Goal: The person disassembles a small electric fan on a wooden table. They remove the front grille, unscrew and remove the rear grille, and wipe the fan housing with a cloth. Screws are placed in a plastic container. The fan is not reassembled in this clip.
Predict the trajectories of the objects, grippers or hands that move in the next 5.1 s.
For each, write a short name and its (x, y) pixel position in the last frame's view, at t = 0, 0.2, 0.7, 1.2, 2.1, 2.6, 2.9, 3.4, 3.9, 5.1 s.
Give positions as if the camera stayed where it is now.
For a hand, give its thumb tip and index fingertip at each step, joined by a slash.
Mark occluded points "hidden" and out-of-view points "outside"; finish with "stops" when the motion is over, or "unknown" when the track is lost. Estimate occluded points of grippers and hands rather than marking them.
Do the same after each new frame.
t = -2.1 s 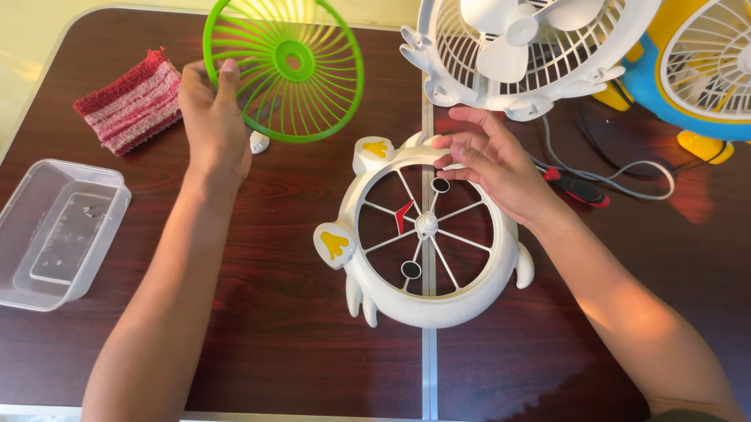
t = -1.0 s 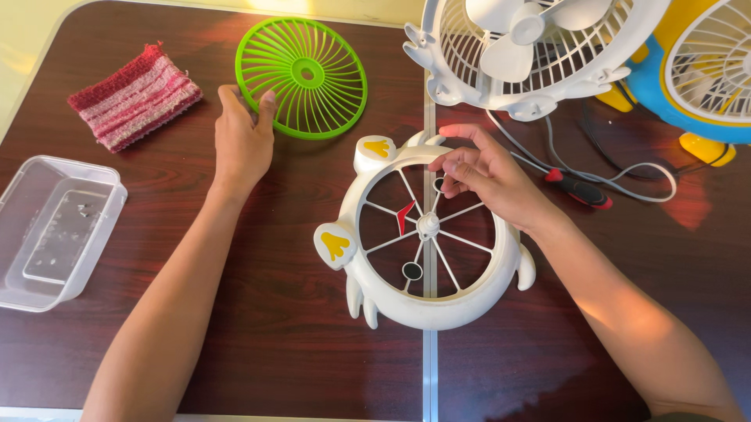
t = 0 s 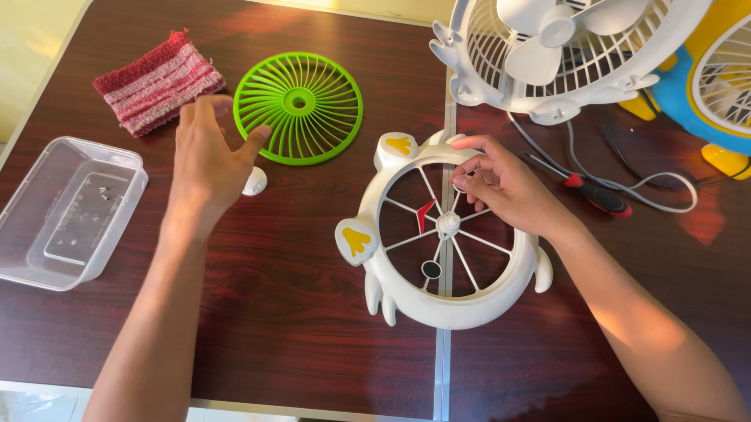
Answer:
white duck-face fan front housing: (447, 229) (447, 229) (447, 229) (459, 234) (486, 229) (501, 110) (508, 94) (510, 97) (521, 98) (521, 92)
left hand: (266, 138)/(227, 107) (277, 182)/(238, 146) (297, 177)/(262, 142) (381, 227)/(366, 202) (474, 151)/(460, 104) (432, 70)/(397, 57) (431, 67)/(390, 45) (429, 69)/(386, 49) (437, 72)/(394, 52) (431, 68)/(392, 45)
right hand: (459, 182)/(455, 150) (457, 184)/(452, 153) (475, 166)/(480, 136) (511, 206)/(524, 171) (525, 161)/(540, 110) (587, 101)/(638, 40) (604, 91)/(679, 36) outside/(584, 405) outside (599, 99)/(662, 40)

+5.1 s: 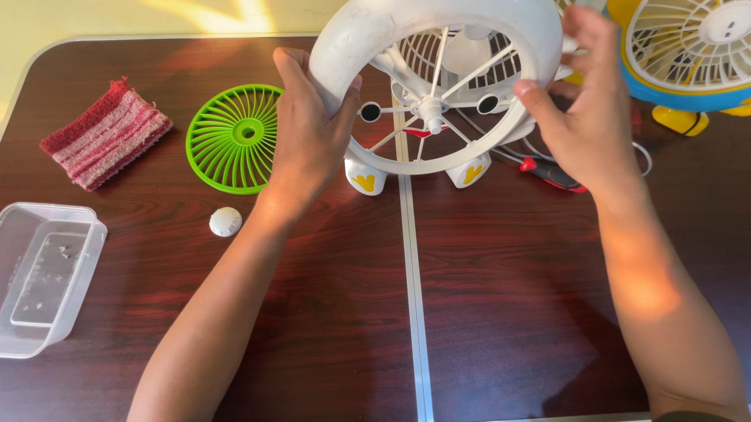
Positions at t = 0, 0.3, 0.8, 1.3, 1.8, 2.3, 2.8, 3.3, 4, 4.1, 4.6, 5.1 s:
white duck-face fan front housing: (433, 96) (434, 91) (439, 73) (432, 77) (428, 99) (408, 150) (351, 104) (287, 91) (293, 93) (301, 98) (385, 161) (397, 225)
left hand: (360, 80)/(317, 63) (365, 79)/(320, 47) (357, 92)/(328, 63) (353, 103)/(325, 84) (360, 102)/(328, 89) (360, 116)/(337, 94) (294, 65)/(265, 33) (228, 38)/(191, 18) (231, 50)/(197, 39) (243, 52)/(211, 41) (339, 115)/(317, 113) (352, 192)/(314, 186)
right hand: (522, 88)/(567, 25) (515, 88)/(542, 50) (516, 80)/(540, 47) (511, 107)/(527, 73) (511, 112)/(525, 64) (502, 146)/(491, 110) (549, 74)/(581, 40) (543, 74)/(573, 42) (536, 78)/(559, 55) (547, 74)/(581, 48) (546, 75)/(571, 62) (530, 81)/(551, 71)

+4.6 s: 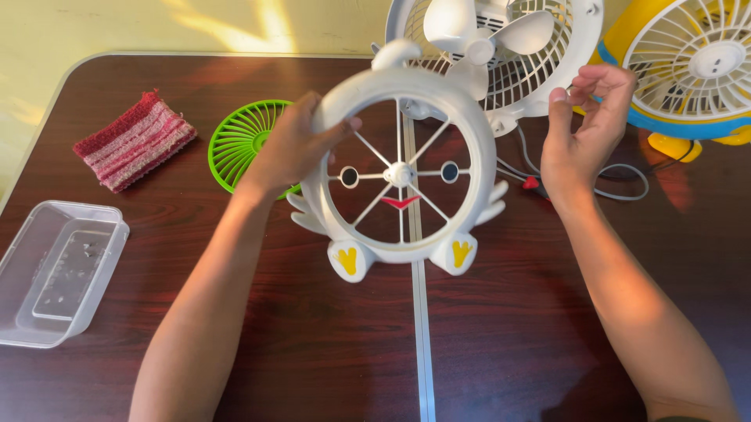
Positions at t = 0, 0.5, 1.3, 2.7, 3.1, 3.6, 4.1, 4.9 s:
white duck-face fan front housing: (399, 171) (408, 233) (401, 239) (401, 239) (401, 239) (401, 239) (384, 219) (411, 229)
red and pink striped cloth: (134, 142) (134, 142) (134, 142) (203, 170) (318, 231) (393, 153) (445, 107) (392, 159)
left hand: (357, 126)/(336, 124) (365, 200)/(329, 194) (269, 147)/(244, 129) (214, 161)/(178, 135) (334, 208)/(332, 180) (342, 216)/(316, 191) (324, 186)/(302, 156) (371, 179)/(353, 166)
right hand: (556, 95)/(580, 83) (541, 101)/(561, 92) (566, 162)/(570, 152) (356, 234)/(363, 144) (344, 245)/(355, 149) (405, 150)/(420, 143) (461, 104)/(485, 99) (404, 188)/(386, 148)

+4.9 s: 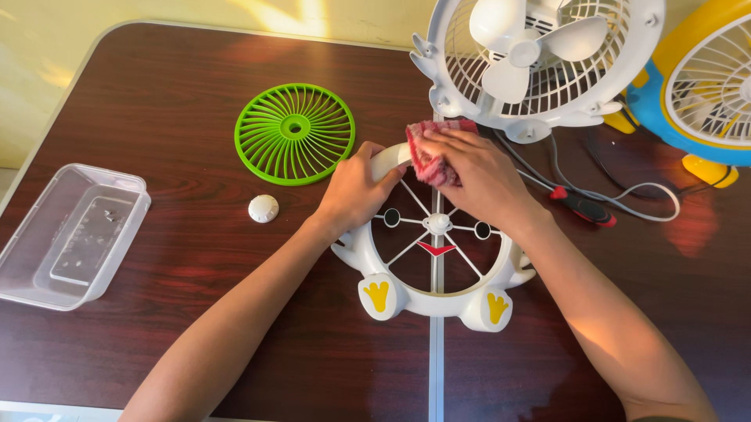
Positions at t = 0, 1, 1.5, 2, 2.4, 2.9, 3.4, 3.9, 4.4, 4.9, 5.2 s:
white duck-face fan front housing: (437, 224) (441, 223) (428, 223) (427, 219) (426, 219) (428, 219) (451, 137) (459, 119) (450, 109) (409, 103) (416, 106)
red and pink striped cloth: (434, 150) (424, 151) (440, 158) (444, 148) (444, 149) (491, 171) (517, 59) (542, 18) (517, 15) (679, 71) (641, 85)
left hand: (402, 169)/(383, 154) (403, 170)/(388, 153) (380, 180)/(382, 146) (377, 178)/(402, 141) (377, 177)/(405, 143) (395, 162)/(389, 143) (411, 79)/(390, 36) (431, 58)/(418, 10) (428, 41)/outside (389, 34)/outside (396, 36)/outside
right hand: (435, 181)/(421, 138) (440, 182)/(412, 147) (460, 181)/(432, 146) (451, 170)/(436, 141) (454, 168)/(436, 135) (493, 194)/(482, 159) (502, 93)/(509, 41) (512, 52)/(533, 1) (494, 60)/(508, 2) (649, 56)/(701, 27) (617, 70)/(638, 57)

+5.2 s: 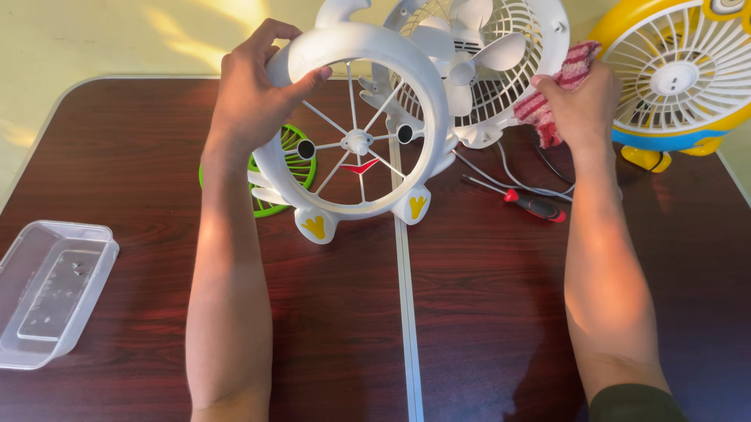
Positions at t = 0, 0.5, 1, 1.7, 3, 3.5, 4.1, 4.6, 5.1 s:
white duck-face fan front housing: (356, 131) (360, 130) (363, 130) (374, 129) (382, 127) stops
red and pink striped cloth: (559, 94) (546, 87) (567, 67) (409, 48) (442, 54) (443, 52) (471, 50) (445, 56) (438, 56)
white fan body with blades and rear grille: (462, 71) (461, 66) (463, 50) (470, 37) stops
left hand: (329, 71)/(302, 41) (333, 74)/(307, 41) (338, 74)/(310, 42) (352, 73)/(325, 41) (356, 75)/(326, 35) (360, 77)/(332, 33) stops
right hand: (536, 82)/(552, 70) (524, 81)/(549, 75) (555, 53)/(589, 41) (382, 90)/(388, 31) (437, 80)/(435, 36) (431, 73)/(438, 20) (457, 64)/(458, 42) (426, 93)/(434, 37) (423, 83)/(428, 44)

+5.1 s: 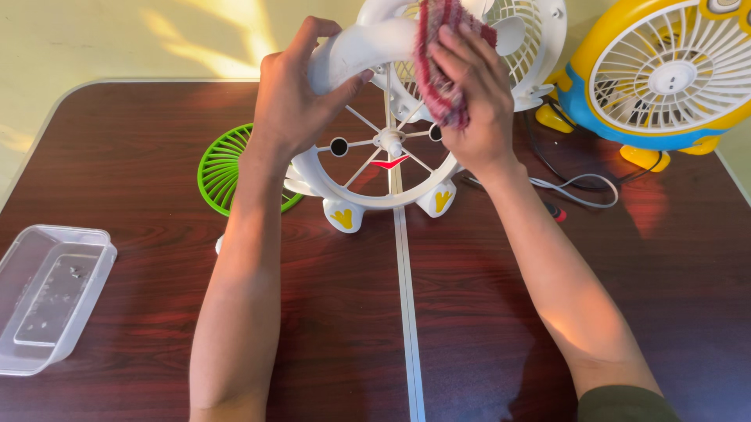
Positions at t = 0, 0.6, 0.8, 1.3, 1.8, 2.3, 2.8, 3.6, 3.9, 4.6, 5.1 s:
white duck-face fan front housing: (388, 128) (393, 129) (392, 129) (397, 125) (406, 118) stops
red and pink striped cloth: (444, 59) (451, 62) (412, 73) (442, 67) (462, 58) (464, 63) (480, 62) (469, 71) (460, 71) (473, 83) (474, 81)
left hand: (368, 78)/(340, 33) (365, 79)/(340, 39) (363, 80)/(334, 40) (376, 82)/(354, 33) (403, 78)/(363, 35) (393, 80)/(360, 39) (390, 76)/(355, 38) (388, 74)/(351, 38) stops
right hand: (428, 85)/(434, 47) (432, 83)/(447, 30) (389, 125)/(388, 66) (408, 100)/(417, 54) (432, 81)/(446, 29) (435, 79)/(448, 24) (456, 79)/(469, 30) (441, 91)/(472, 38) (424, 107)/(453, 54) (447, 110)/(473, 65) (448, 104)/(475, 60)

